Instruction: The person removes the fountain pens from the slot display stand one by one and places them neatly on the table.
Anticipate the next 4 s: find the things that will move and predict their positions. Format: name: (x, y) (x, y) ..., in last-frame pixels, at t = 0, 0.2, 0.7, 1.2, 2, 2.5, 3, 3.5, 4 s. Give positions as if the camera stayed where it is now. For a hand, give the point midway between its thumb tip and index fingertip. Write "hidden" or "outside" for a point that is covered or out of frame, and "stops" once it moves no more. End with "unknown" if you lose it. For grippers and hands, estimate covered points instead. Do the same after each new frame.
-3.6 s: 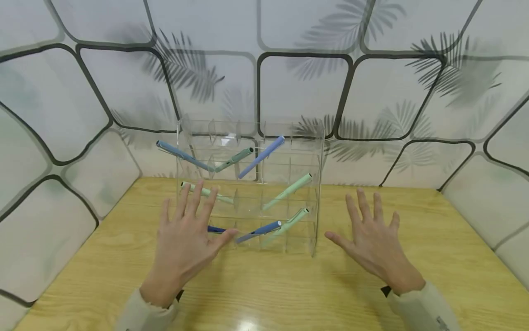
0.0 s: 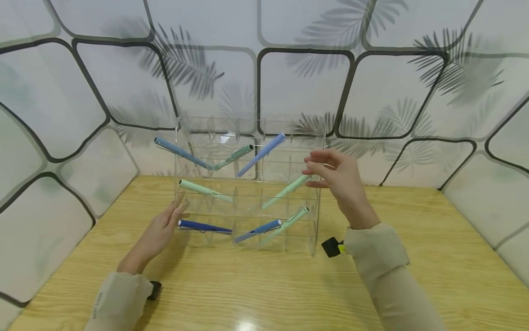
light periwinkle-blue fountain pen: (262, 154) (262, 154) (262, 154) (262, 154) (262, 157) (266, 151) (276, 140) (300, 135) (325, 140)
right hand: (307, 159) (302, 154) (291, 143) (287, 141) (275, 141) (280, 134) (292, 123) (318, 117) (343, 121)

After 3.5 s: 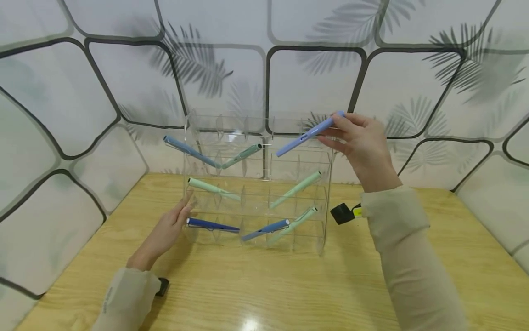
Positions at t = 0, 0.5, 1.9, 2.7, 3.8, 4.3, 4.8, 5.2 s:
light periwinkle-blue fountain pen: (310, 134) (336, 139) (369, 175) (364, 200) (354, 224) stops
right hand: (328, 116) (355, 120) (382, 157) (368, 179) (347, 204) (344, 205) (348, 201) (356, 185)

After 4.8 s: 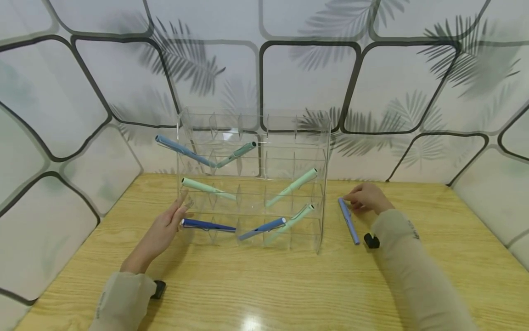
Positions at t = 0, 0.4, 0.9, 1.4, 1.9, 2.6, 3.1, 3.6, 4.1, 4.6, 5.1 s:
right hand: (345, 198) (352, 181) (356, 161) (350, 148) (339, 139) (315, 138) (295, 142) (278, 143) (262, 146) (253, 147) (242, 149)

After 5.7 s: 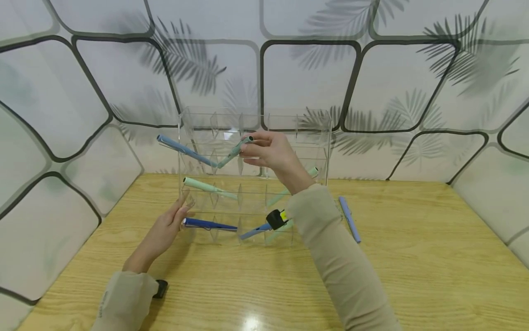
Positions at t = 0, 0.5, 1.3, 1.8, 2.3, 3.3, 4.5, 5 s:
dark gray-green fountain pen: (235, 152) (240, 147) (257, 140) (274, 138) (288, 137) (325, 140) (364, 148) (377, 157)
right hand: (241, 143) (252, 136) (273, 131) (293, 130) (311, 131) (350, 134) (390, 144) (400, 151)

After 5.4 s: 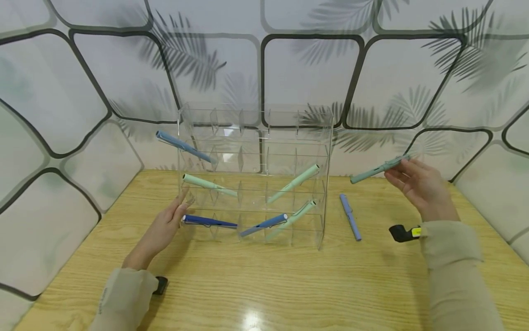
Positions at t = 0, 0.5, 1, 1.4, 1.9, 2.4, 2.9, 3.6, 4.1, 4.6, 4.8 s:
dark gray-green fountain pen: (380, 169) (377, 182) (371, 196) (369, 203) (366, 210) (360, 215) stops
right hand: (399, 161) (391, 171) (381, 180) (373, 185) (365, 190) (357, 195) (352, 198) (359, 186) (367, 164) (359, 146) (354, 140)

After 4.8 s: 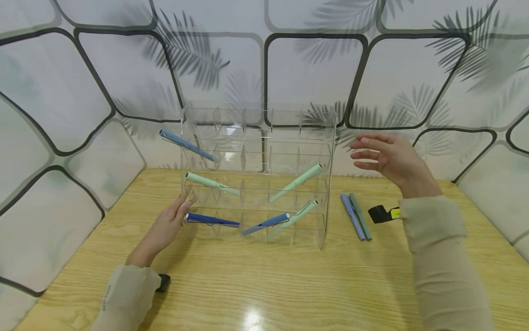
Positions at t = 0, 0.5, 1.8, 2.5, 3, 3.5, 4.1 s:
right hand: (357, 140) (340, 130) (268, 131) (232, 134) (211, 131) (199, 129) (188, 135)

